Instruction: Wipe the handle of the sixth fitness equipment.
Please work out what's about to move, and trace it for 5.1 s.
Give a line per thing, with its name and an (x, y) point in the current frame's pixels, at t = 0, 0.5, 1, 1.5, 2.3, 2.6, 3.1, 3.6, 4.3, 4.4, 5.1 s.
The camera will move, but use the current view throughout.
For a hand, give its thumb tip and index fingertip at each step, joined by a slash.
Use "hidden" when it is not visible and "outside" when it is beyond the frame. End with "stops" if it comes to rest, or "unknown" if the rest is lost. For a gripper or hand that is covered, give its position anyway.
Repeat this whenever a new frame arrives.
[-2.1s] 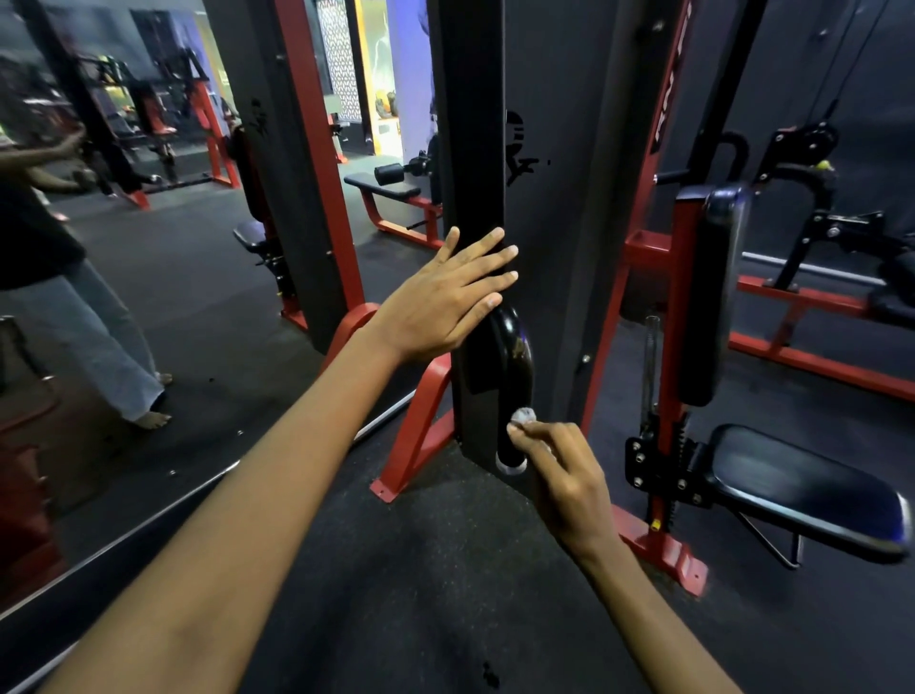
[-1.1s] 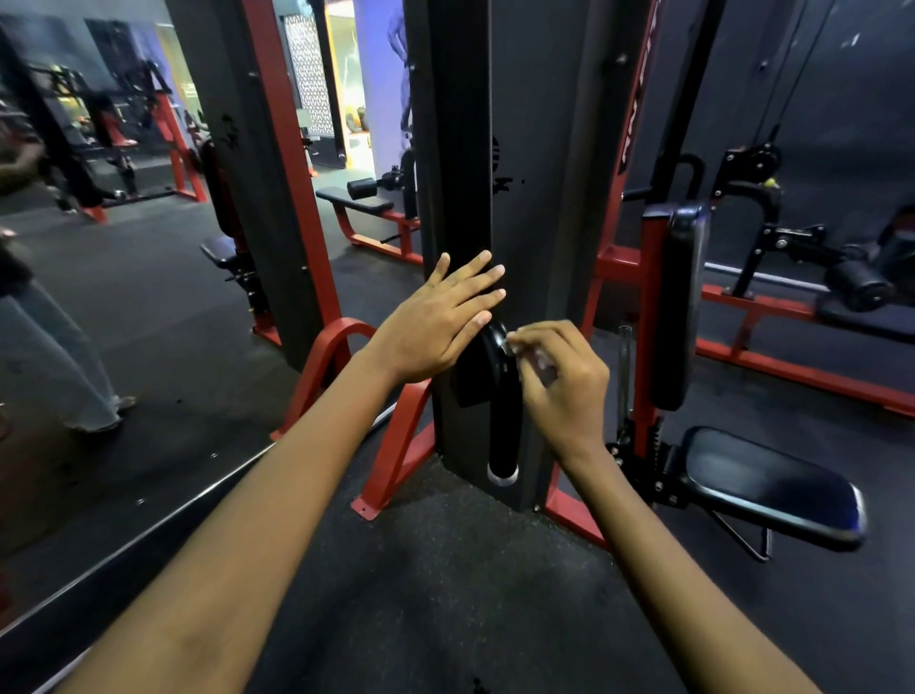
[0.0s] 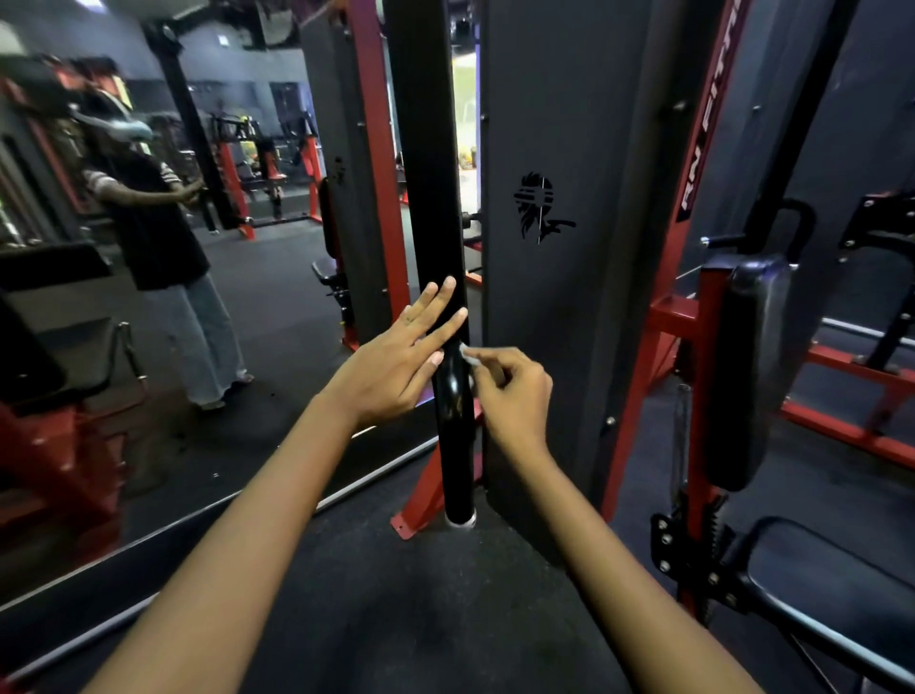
small crumpled white wipe: (470, 355) (475, 394) (484, 515) (479, 412) (476, 388) (478, 416) (486, 477) (481, 467) (485, 361) (478, 367) (424, 348)
black machine swing arm with handles: (437, 258) (439, 264) (441, 266) (439, 267) (442, 270) (441, 275) (439, 275) (441, 274) (440, 257) (438, 255) (433, 235)
left hand: (440, 349)/(459, 304) (439, 350)/(461, 307) (441, 349)/(461, 308) (440, 350)/(462, 309) (447, 353)/(464, 318) (448, 354)/(465, 317) (447, 354)/(464, 319) (446, 354)/(465, 319) (422, 332)/(441, 288) (424, 326)/(445, 281) (424, 310)/(441, 276)
right hand: (474, 360)/(464, 347) (485, 409)/(473, 397) (482, 509)/(472, 494) (477, 394)/(476, 380) (463, 384)/(460, 371) (467, 414)/(473, 405) (481, 475)/(481, 468) (467, 447)/(467, 439) (491, 353)/(477, 339) (485, 361)/(467, 345) (421, 383)/(426, 370)

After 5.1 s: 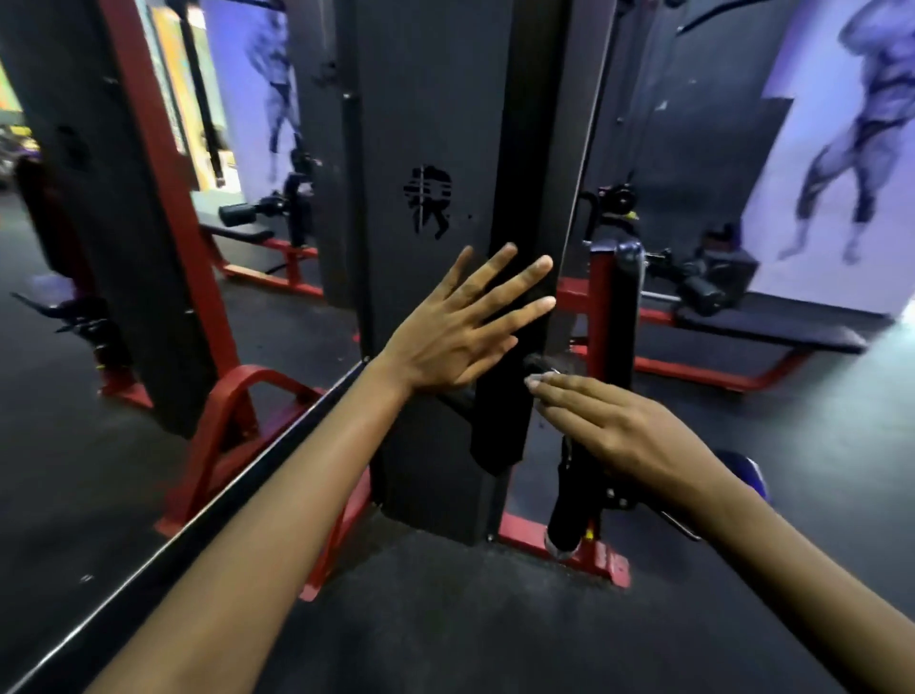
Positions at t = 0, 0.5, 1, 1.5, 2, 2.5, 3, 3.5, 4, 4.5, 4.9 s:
small crumpled white wipe: (540, 378) (536, 376) (582, 443) (570, 511) (582, 445) (570, 477) (576, 427) (482, 392) (491, 390) (454, 369) (476, 384)
black machine swing arm with handles: (523, 243) (518, 247) (531, 248) (540, 246) (542, 244) (546, 246) (537, 248) (540, 230) (560, 264) (539, 274) (550, 273)
left hand: (515, 333)/(547, 291) (521, 341)/(550, 295) (524, 347)/(558, 332) (524, 359)/(552, 342) (522, 358)/(555, 341) (522, 358)/(555, 342) (503, 345)/(532, 308) (420, 357)/(449, 337) (430, 372)/(464, 363) (431, 374)/(462, 373) (431, 374)/(462, 374)
right hand: (567, 418)/(544, 402) (547, 409)/(537, 399) (579, 474)/(578, 448) (552, 550)/(554, 524) (568, 472)/(576, 465) (567, 518)/(563, 480) (571, 450)/(567, 435) (474, 408)/(484, 400) (467, 445)/(482, 396) (437, 398)/(451, 378) (447, 412)/(462, 379)

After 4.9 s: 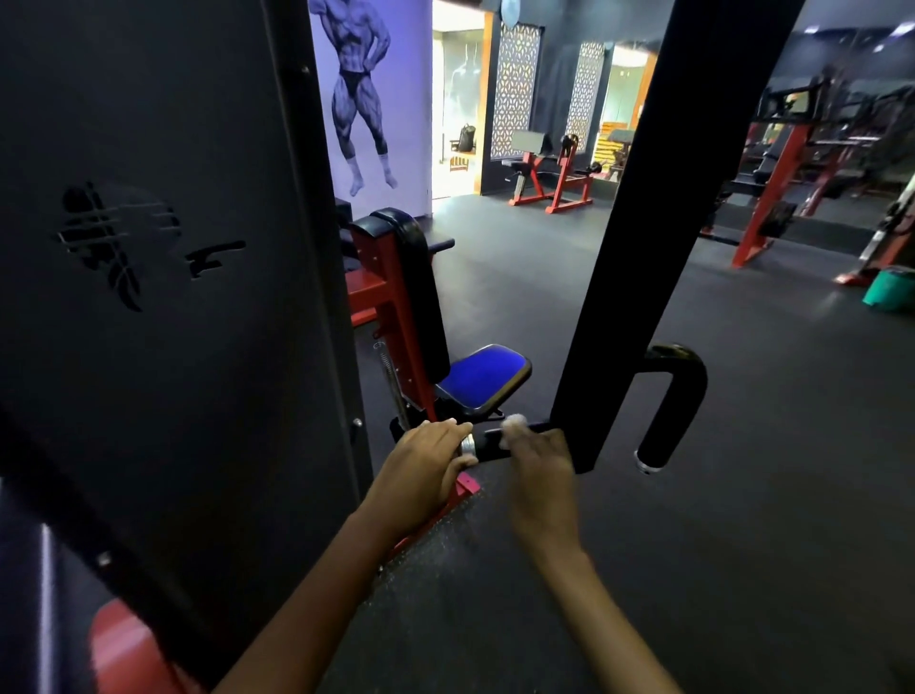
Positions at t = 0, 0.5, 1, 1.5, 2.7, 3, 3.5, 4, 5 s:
small crumpled white wipe: (513, 425) (546, 419) (543, 448) (556, 465) (600, 498) (783, 516) (853, 405) (684, 311) (532, 333)
left hand: (468, 457)/(467, 430) (475, 461)/(467, 429) (467, 455)/(470, 416) (463, 451)/(471, 412) (559, 533)/(562, 502) (768, 533)/(749, 492) (821, 410)/(803, 384) (663, 325)/(647, 312) (567, 344)/(540, 344)
right hand: (502, 478)/(495, 433) (563, 461)/(545, 422) (531, 455)/(536, 437) (564, 464)/(564, 462) (595, 508)/(591, 495) (794, 532)/(797, 522) (860, 411)/(866, 409) (687, 311)/(694, 311) (534, 334)/(530, 331)

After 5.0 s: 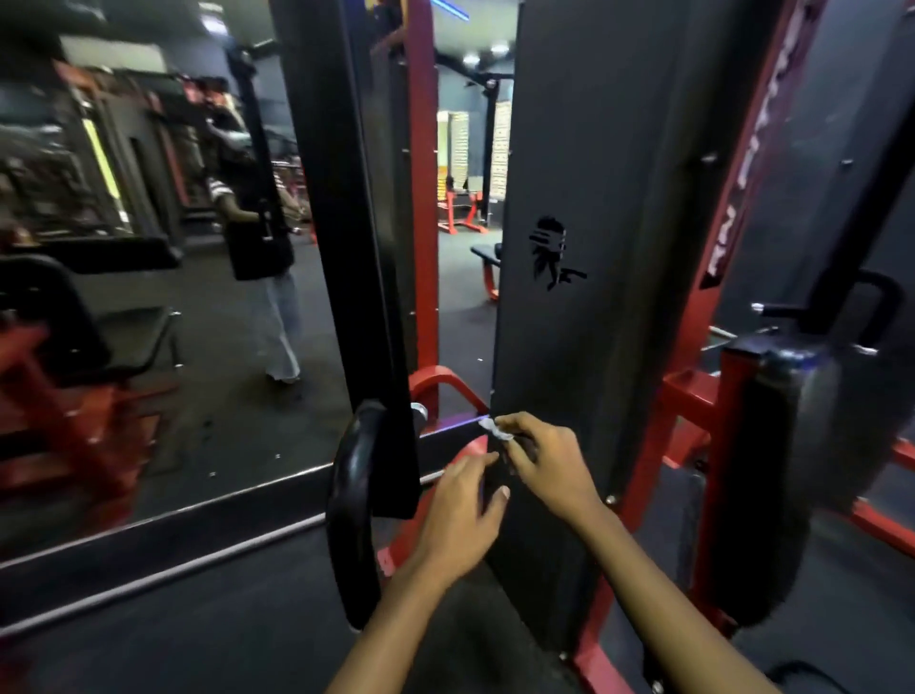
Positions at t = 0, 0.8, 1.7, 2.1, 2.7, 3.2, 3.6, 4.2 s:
small crumpled white wipe: (496, 428) (426, 412) (398, 433) (418, 419) (420, 426) (415, 455) (398, 408) (390, 404)
black machine swing arm with handles: (357, 286) (322, 289) (325, 292) (330, 294) (334, 290) (339, 292) (342, 292) (349, 294)
left hand: (505, 489)/(499, 454) (419, 403)/(387, 340) (414, 399)/(382, 339) (411, 399)/(379, 340) (409, 400)/(376, 340) (407, 401)/(374, 340) (403, 402)/(370, 341) (400, 404)/(366, 343)
right hand: (505, 439)/(491, 419) (436, 427)/(418, 427) (413, 454)/(395, 441) (425, 423)/(414, 409) (417, 421)/(426, 423) (415, 440)/(417, 437) (411, 410)/(392, 402) (392, 398)/(381, 413)

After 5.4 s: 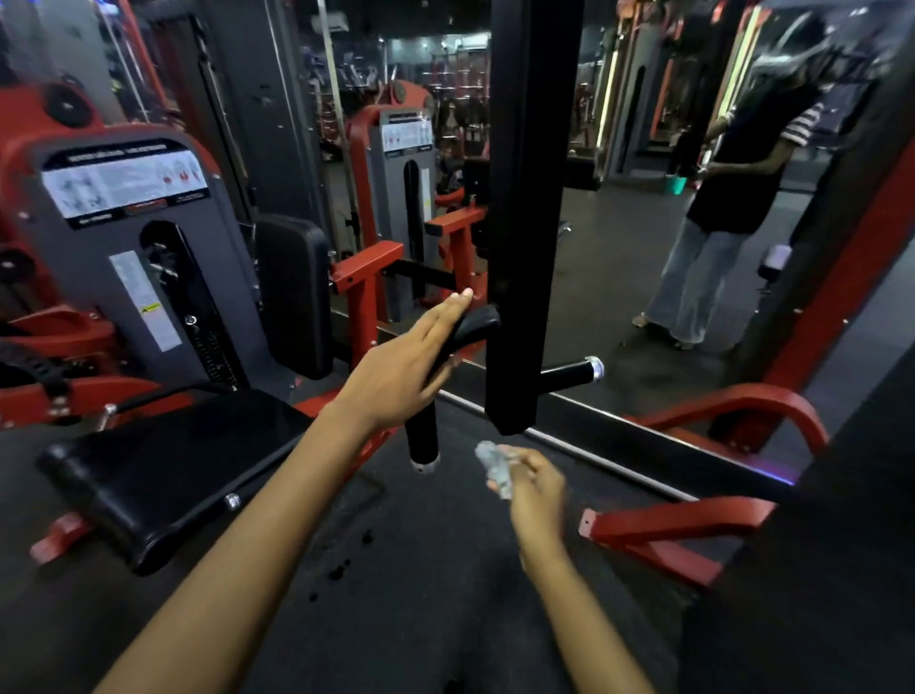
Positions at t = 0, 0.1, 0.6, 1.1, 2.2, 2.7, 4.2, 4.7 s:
small crumpled white wipe: (495, 467) (454, 465) (448, 462) (435, 489) (706, 657) hidden hidden hidden
black machine swing arm with handles: (526, 215) (516, 208) (508, 217) (509, 226) (505, 200) hidden hidden hidden
left hand: (460, 359)/(467, 289) (458, 364)/(470, 296) (452, 364)/(469, 300) (450, 365)/(465, 299) (551, 566)/(578, 514) unknown
right hand: (487, 451)/(484, 452) (454, 452)/(443, 447) (445, 469)/(430, 449) (438, 477)/(406, 475) (700, 642)/(690, 645) unknown

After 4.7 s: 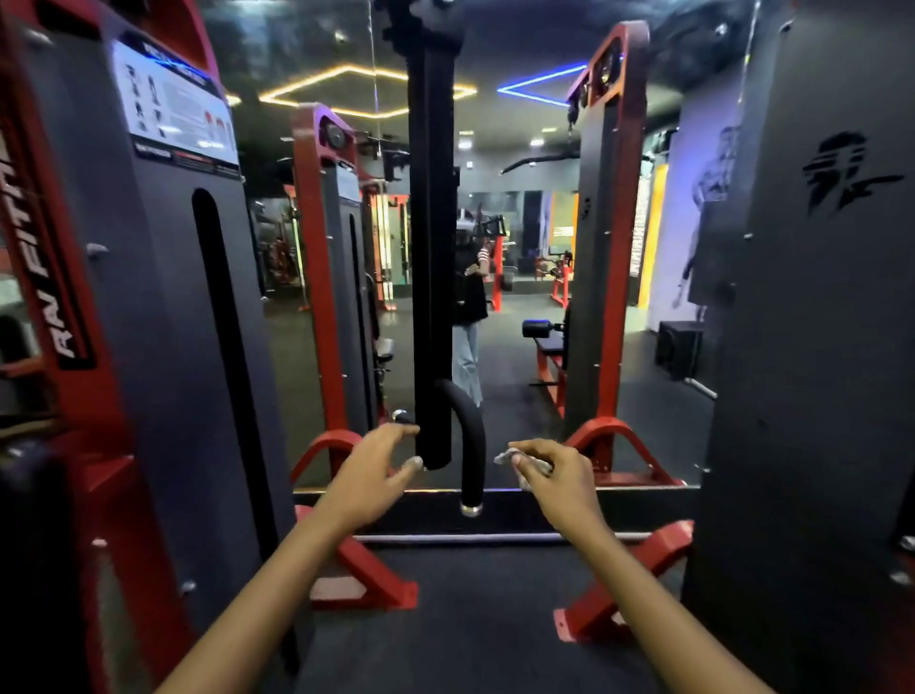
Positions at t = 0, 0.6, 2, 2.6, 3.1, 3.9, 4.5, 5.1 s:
small crumpled white wipe: (523, 459) (445, 369) (482, 404) (475, 390) (469, 393) (445, 375) (464, 407) (470, 395)
left hand: (417, 460)/(417, 430) (441, 325)/(453, 289) (450, 316)/(451, 280) (449, 316)/(451, 281) (446, 318)/(449, 283) (447, 319)/(455, 286) (442, 329)/(454, 298) (444, 330)/(457, 299)
right hand: (515, 461)/(506, 458) (448, 372)/(451, 377) (492, 410)/(478, 407) (470, 392)/(465, 377) (466, 393)/(461, 379) (459, 377)/(446, 380) (467, 412)/(464, 415) (476, 412)/(471, 408)

